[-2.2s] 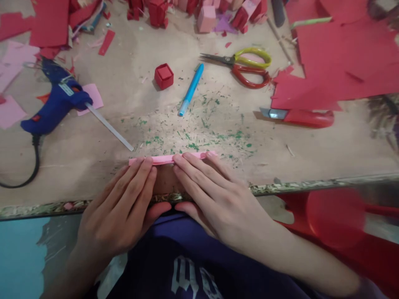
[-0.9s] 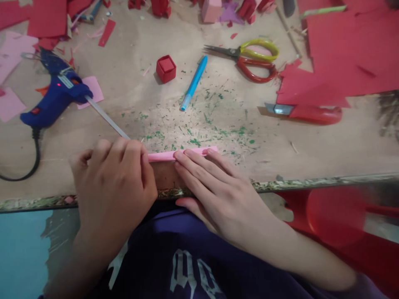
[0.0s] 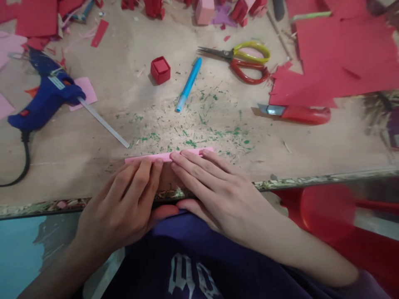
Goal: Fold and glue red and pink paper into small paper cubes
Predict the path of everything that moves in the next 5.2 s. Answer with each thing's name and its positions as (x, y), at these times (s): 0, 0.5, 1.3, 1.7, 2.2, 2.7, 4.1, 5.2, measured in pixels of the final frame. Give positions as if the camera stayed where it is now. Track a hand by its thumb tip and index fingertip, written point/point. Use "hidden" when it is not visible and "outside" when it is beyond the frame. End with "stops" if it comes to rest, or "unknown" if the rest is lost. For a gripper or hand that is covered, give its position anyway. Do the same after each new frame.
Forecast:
folded pink paper strip: (167, 156) (170, 156) (168, 155) (169, 156) (170, 158) (195, 145) (194, 164) (193, 164)
left hand: (171, 202)/(164, 162) (173, 200)/(171, 167) (174, 199)/(173, 166) (168, 200)/(160, 166) (187, 196)/(166, 158) (200, 168)/(192, 140) (175, 170)/(176, 170) (182, 166)/(182, 167)
right hand: (180, 200)/(169, 163) (189, 202)/(174, 171) (194, 199)/(187, 166) (203, 193)/(197, 163) (199, 181)/(192, 160) (224, 183)/(199, 181) (218, 183)/(203, 174) (209, 168)/(206, 172)

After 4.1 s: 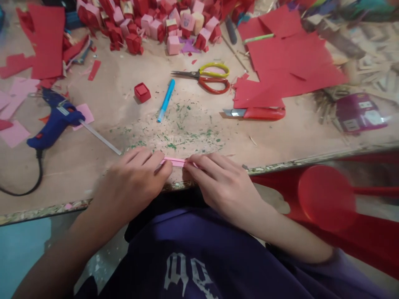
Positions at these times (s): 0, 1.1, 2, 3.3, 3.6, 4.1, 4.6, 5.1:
folded pink paper strip: (175, 162) (175, 162) (172, 160) (169, 160) (172, 161) (167, 158) stops
left hand: (160, 168)/(162, 168) (166, 164)/(166, 165) (165, 157)/(165, 161) (147, 156)/(145, 163) (148, 156)/(146, 163) (147, 160)/(148, 161) (165, 193)/(172, 161) (170, 192)/(172, 159)
right hand: (194, 174)/(184, 170) (188, 163)/(187, 168) (186, 164)/(178, 165) (193, 163)/(177, 163) (185, 189)/(163, 182) (172, 193)/(163, 165) (177, 190)/(165, 167) (184, 189)/(169, 166)

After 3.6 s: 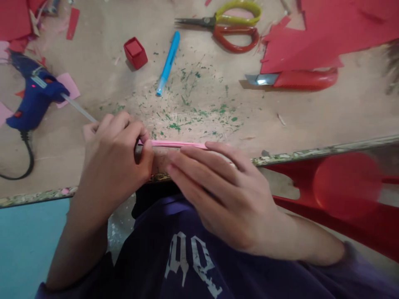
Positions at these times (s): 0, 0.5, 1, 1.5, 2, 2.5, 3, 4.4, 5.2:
folded pink paper strip: (175, 145) (168, 142) (166, 143) (169, 145) (180, 143) (180, 143) (187, 144) (179, 145) (151, 94)
left hand: (146, 139)/(145, 147) (144, 144)/(147, 145) (167, 180)/(173, 145) (172, 180)/(174, 143) (181, 187)/(174, 143) (179, 185)/(172, 143) (194, 182)/(186, 139) (154, 152)/(161, 153) (148, 90)/(144, 102)
right hand: (189, 178)/(163, 170) (175, 181)/(164, 150) (181, 178)/(166, 152) (188, 177)/(171, 151) (199, 188)/(190, 160) (199, 178)/(192, 150) (203, 177)/(193, 152) (201, 151)/(199, 157) (161, 97)/(168, 99)

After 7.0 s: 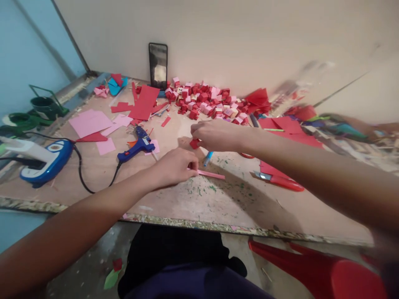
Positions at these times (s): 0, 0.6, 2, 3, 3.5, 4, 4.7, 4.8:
smaller red paper cube: hidden hidden (195, 142) (195, 143) (193, 144) (188, 150) stops
left hand: (195, 170)/(196, 176) (192, 170)/(194, 174) (192, 150)/(197, 143) (192, 145)/(196, 143) (192, 146)/(191, 144) (186, 149)/(187, 145) (200, 178)/(196, 179) (199, 176)/(196, 179)
right hand: (197, 142)/(197, 146) (203, 143)/(200, 140) (203, 141)/(196, 136) (200, 144)/(199, 140) (200, 141)/(198, 139) (215, 147)/(211, 145) (225, 161)/(216, 144) (224, 162)/(215, 143)

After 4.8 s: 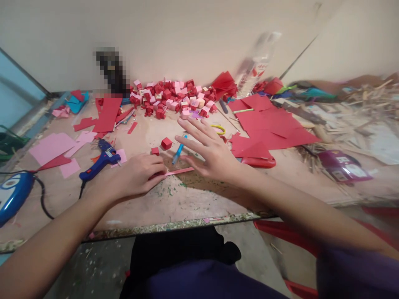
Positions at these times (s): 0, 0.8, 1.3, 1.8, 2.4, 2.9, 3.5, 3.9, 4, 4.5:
folded pink paper strip: (172, 173) (170, 158) (171, 161) (170, 156) (173, 168) (186, 174) (179, 173) (170, 170) (169, 171) (171, 169)
left hand: (166, 175)/(166, 178) (163, 159)/(163, 161) (166, 162)/(164, 164) (161, 156)/(156, 160) (166, 170)/(168, 168) (166, 173)/(171, 170) (163, 173)/(166, 170) (166, 174)/(167, 172) (167, 173)/(167, 172) (170, 172)/(173, 170)
right hand: (184, 155)/(168, 139) (179, 157)/(173, 145) (177, 161)/(179, 164) (179, 157)/(181, 158) (173, 165)/(174, 171) (172, 170)/(177, 178) (174, 170)/(176, 178) (171, 172)/(175, 180) (172, 172)/(173, 180) (173, 169)/(173, 179)

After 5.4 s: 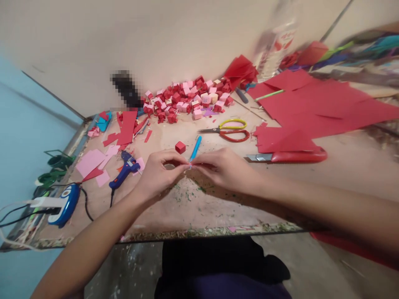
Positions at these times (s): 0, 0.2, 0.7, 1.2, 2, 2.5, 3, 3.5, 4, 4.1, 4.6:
right hand: (191, 168)/(191, 172) (194, 170)/(192, 173) (197, 167)/(194, 170) (197, 165)/(199, 170) (194, 170)/(195, 172) (194, 164)/(193, 172) (191, 165)/(191, 173) (194, 168)/(189, 170) (191, 169)/(187, 168) (191, 169)/(188, 168) (194, 168)/(190, 168)

